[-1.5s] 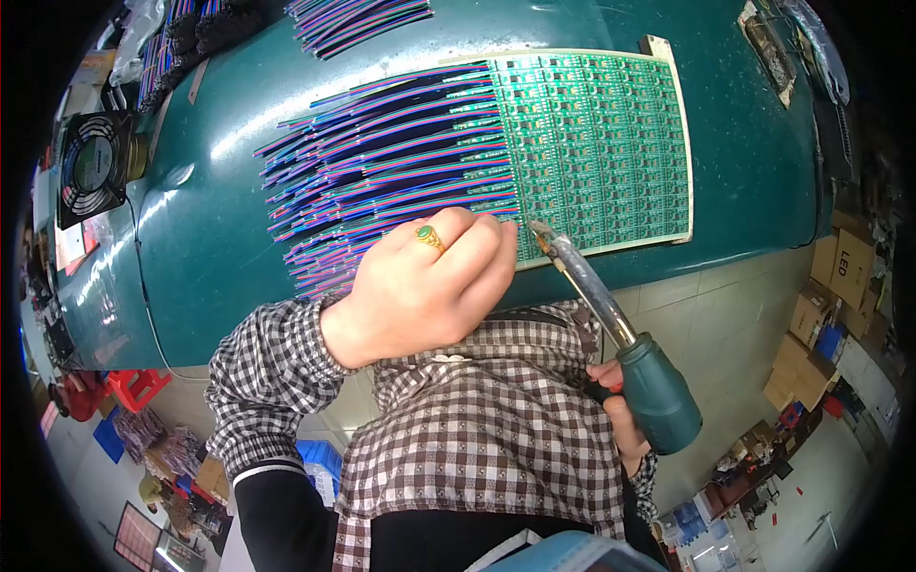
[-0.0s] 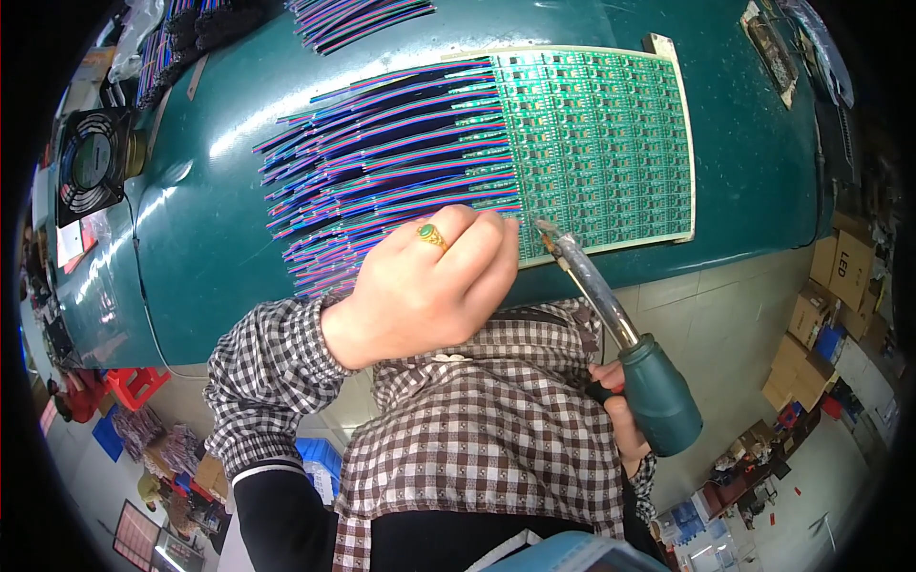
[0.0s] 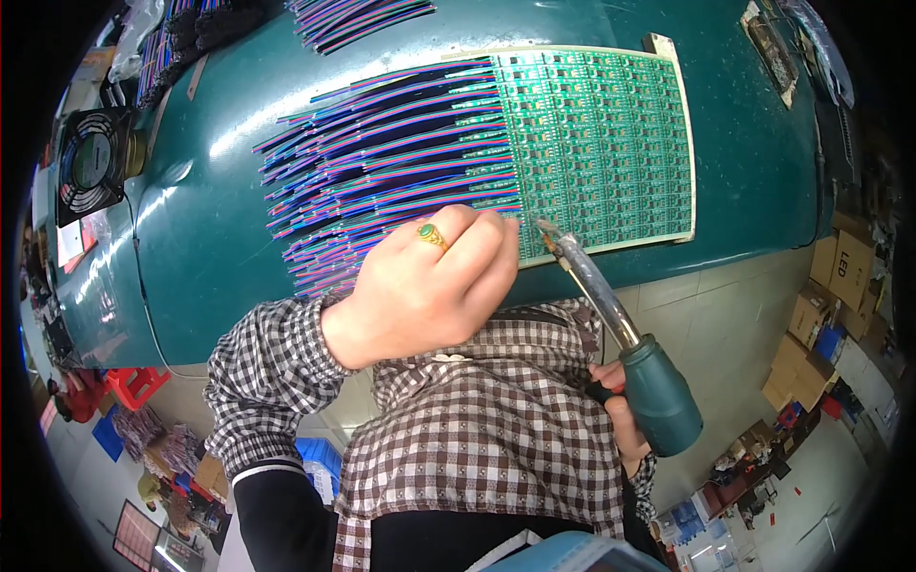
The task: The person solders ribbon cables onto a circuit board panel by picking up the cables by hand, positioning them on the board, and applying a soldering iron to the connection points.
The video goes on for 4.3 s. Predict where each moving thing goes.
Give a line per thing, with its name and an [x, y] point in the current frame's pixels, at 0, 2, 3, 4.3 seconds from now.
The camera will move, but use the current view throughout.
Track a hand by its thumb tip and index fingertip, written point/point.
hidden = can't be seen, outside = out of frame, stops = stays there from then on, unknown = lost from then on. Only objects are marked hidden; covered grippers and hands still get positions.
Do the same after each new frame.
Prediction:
green soldering gun: [640, 356] [644, 358] [647, 350] [673, 329]
multicolored ribbon cable: [484, 212] hidden [483, 215] [463, 213]
right hand: [584, 407]/[608, 362] [586, 412]/[614, 359] [589, 404]/[611, 362] [652, 388]/[638, 321]

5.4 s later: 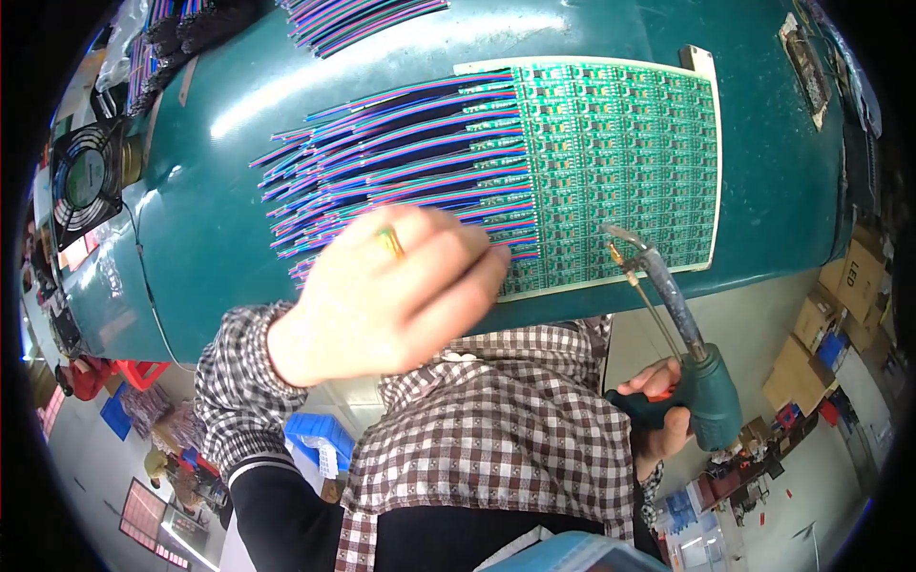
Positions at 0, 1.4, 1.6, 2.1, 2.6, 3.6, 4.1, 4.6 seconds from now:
green soldering gun: [701, 365] [641, 367] [640, 368] [636, 369] [635, 369] [659, 369] [665, 365] [666, 365]
left hand: [454, 277]/[491, 249] [473, 282]/[525, 255] [476, 281]/[525, 255] [470, 283]/[521, 252] [471, 281]/[522, 250] [469, 283]/[521, 250] [478, 300]/[529, 260] [471, 296]/[528, 252]
right hand: [677, 429]/[663, 362] [585, 421]/[610, 367] [582, 419]/[603, 374] [581, 420]/[596, 381] [582, 418]/[597, 380] [614, 422]/[621, 381] [625, 421]/[629, 358] [624, 422]/[631, 356]

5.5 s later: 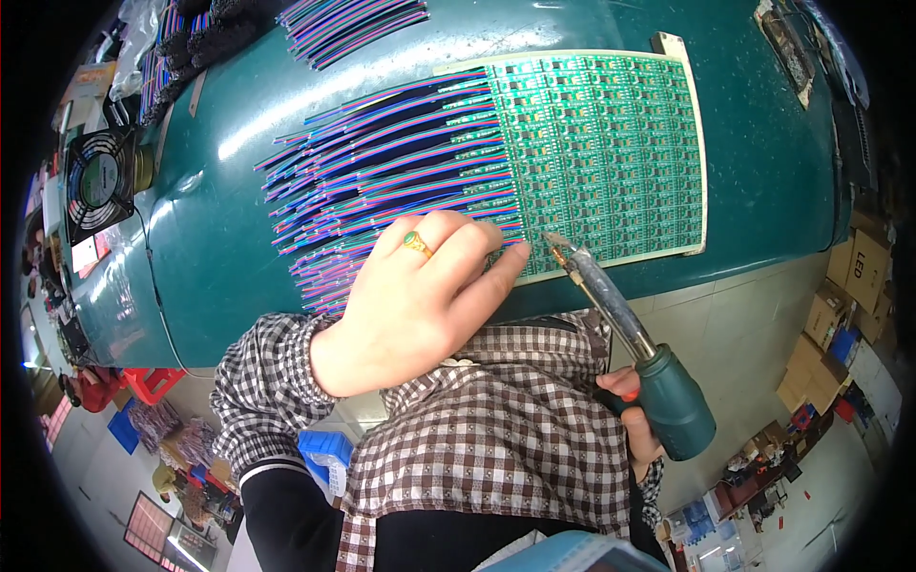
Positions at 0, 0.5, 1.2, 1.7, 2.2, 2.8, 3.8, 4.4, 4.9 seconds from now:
green soldering gun: [663, 363] [660, 365] [666, 360] [669, 357] [668, 357] [698, 329] [702, 334] [675, 359] [663, 367]
multicolored ribbon cable: [507, 239] hidden hidden hidden hidden [448, 255] [448, 255] [448, 255] hidden
left hand: [472, 283]/[517, 249] [478, 309]/[522, 274] [476, 307]/[514, 276] [487, 294]/[521, 256] [475, 286]/[512, 258] [346, 79]/[367, 42] [421, 124]/[426, 94] [475, 291]/[508, 246] [481, 288]/[514, 247]

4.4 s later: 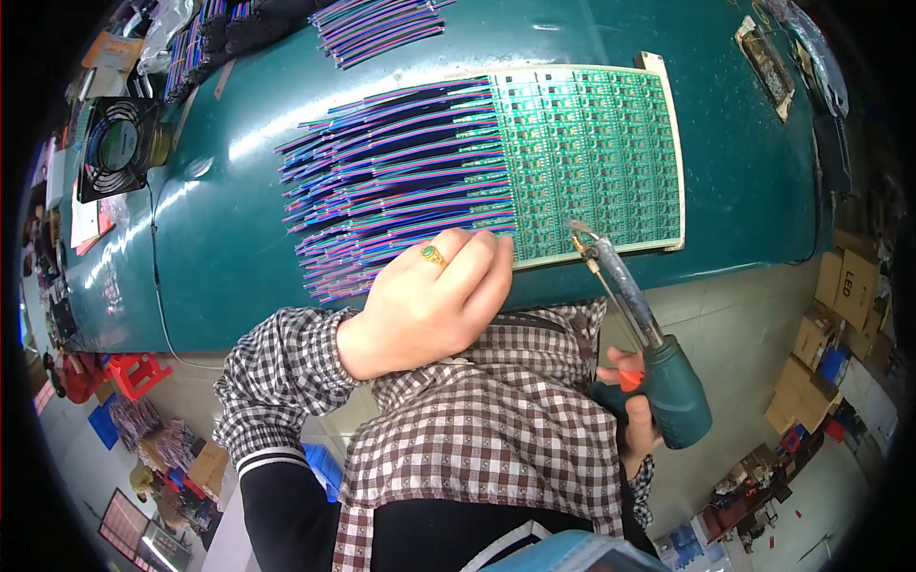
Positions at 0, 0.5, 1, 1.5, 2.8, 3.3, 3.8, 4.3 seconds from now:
green soldering gun: [663, 356] [651, 364] [637, 366] stops
right hand: [630, 403]/[630, 345] [607, 414]/[623, 359] [579, 415]/[603, 373] [572, 413]/[602, 373] [575, 413]/[598, 377] [582, 417]/[603, 378] [574, 415]/[602, 373] [571, 415]/[599, 375]

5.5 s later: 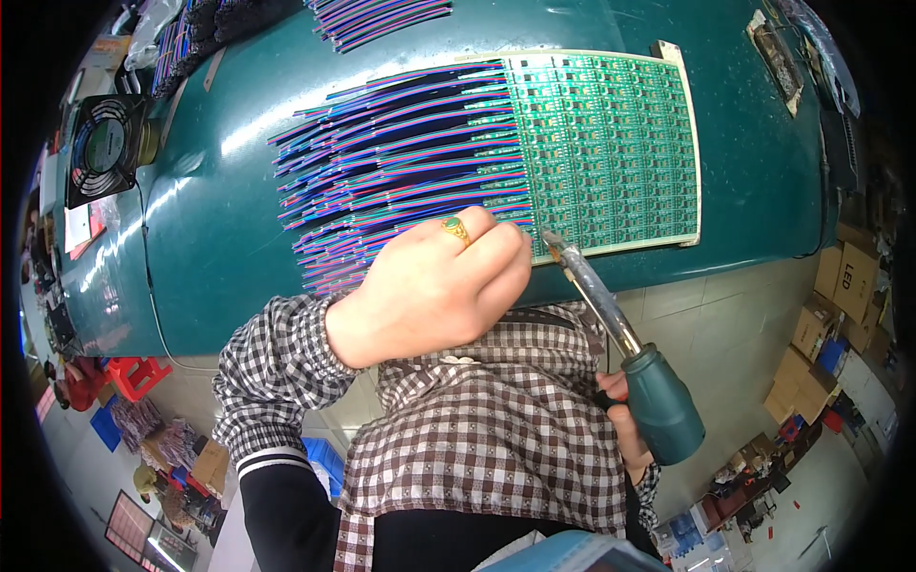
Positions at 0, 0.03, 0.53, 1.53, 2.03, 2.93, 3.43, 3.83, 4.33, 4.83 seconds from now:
green soldering gun: [644, 363] [644, 363] [641, 361] [846, 321] [894, 246] [706, 351] [649, 367] [638, 367] stops
right hand: [584, 412]/[613, 372] [585, 413]/[613, 372] [579, 412]/[608, 371] [823, 331]/[824, 292] unknown

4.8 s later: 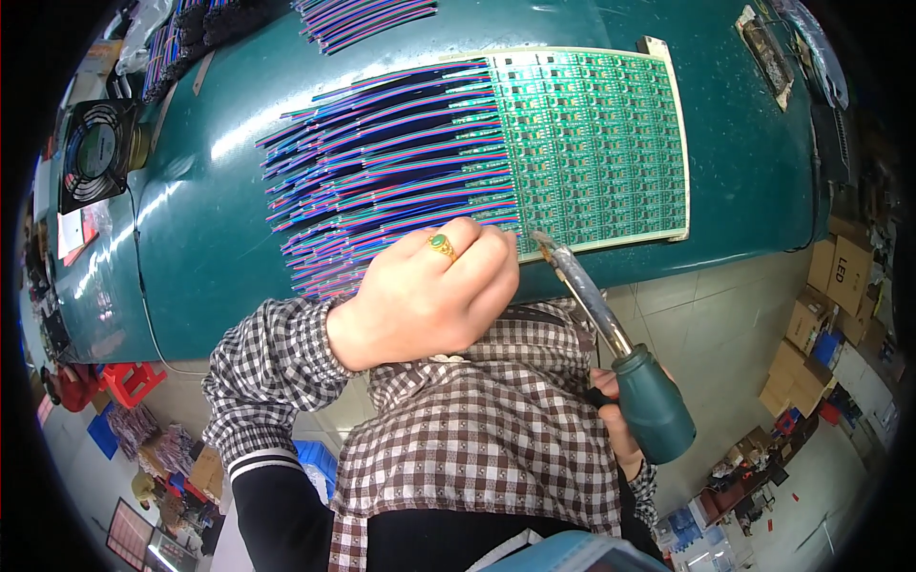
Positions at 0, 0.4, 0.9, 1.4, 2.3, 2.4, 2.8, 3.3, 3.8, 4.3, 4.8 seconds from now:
green soldering gun: [634, 365] [634, 364] [631, 364] [629, 364] [641, 365] [656, 347] [710, 260] [700, 235] [692, 263] [679, 287] [677, 297]
multicolored ribbon cable: hidden hidden hidden hidden hidden hidden hidden hidden [443, 19] [495, 159] [511, 202]
left hand: [476, 273]/[509, 239] [474, 273]/[507, 240] [472, 273]/[509, 242] [474, 273]/[508, 243] [475, 278]/[512, 248] [473, 275]/[509, 243] [392, 39]/[406, 6] outside [445, 37]/[449, 28] [495, 172]/[526, 160] [499, 205]/[512, 194]
right hand: [572, 415]/[610, 363] [575, 414]/[610, 362] [572, 415]/[604, 366] [569, 415]/[606, 361] [581, 416]/[600, 375] [604, 406]/[609, 362] [698, 303]/[680, 261] [675, 271]/[657, 265] [681, 307]/[665, 271] [659, 336]/[648, 284] [659, 344]/[646, 292]

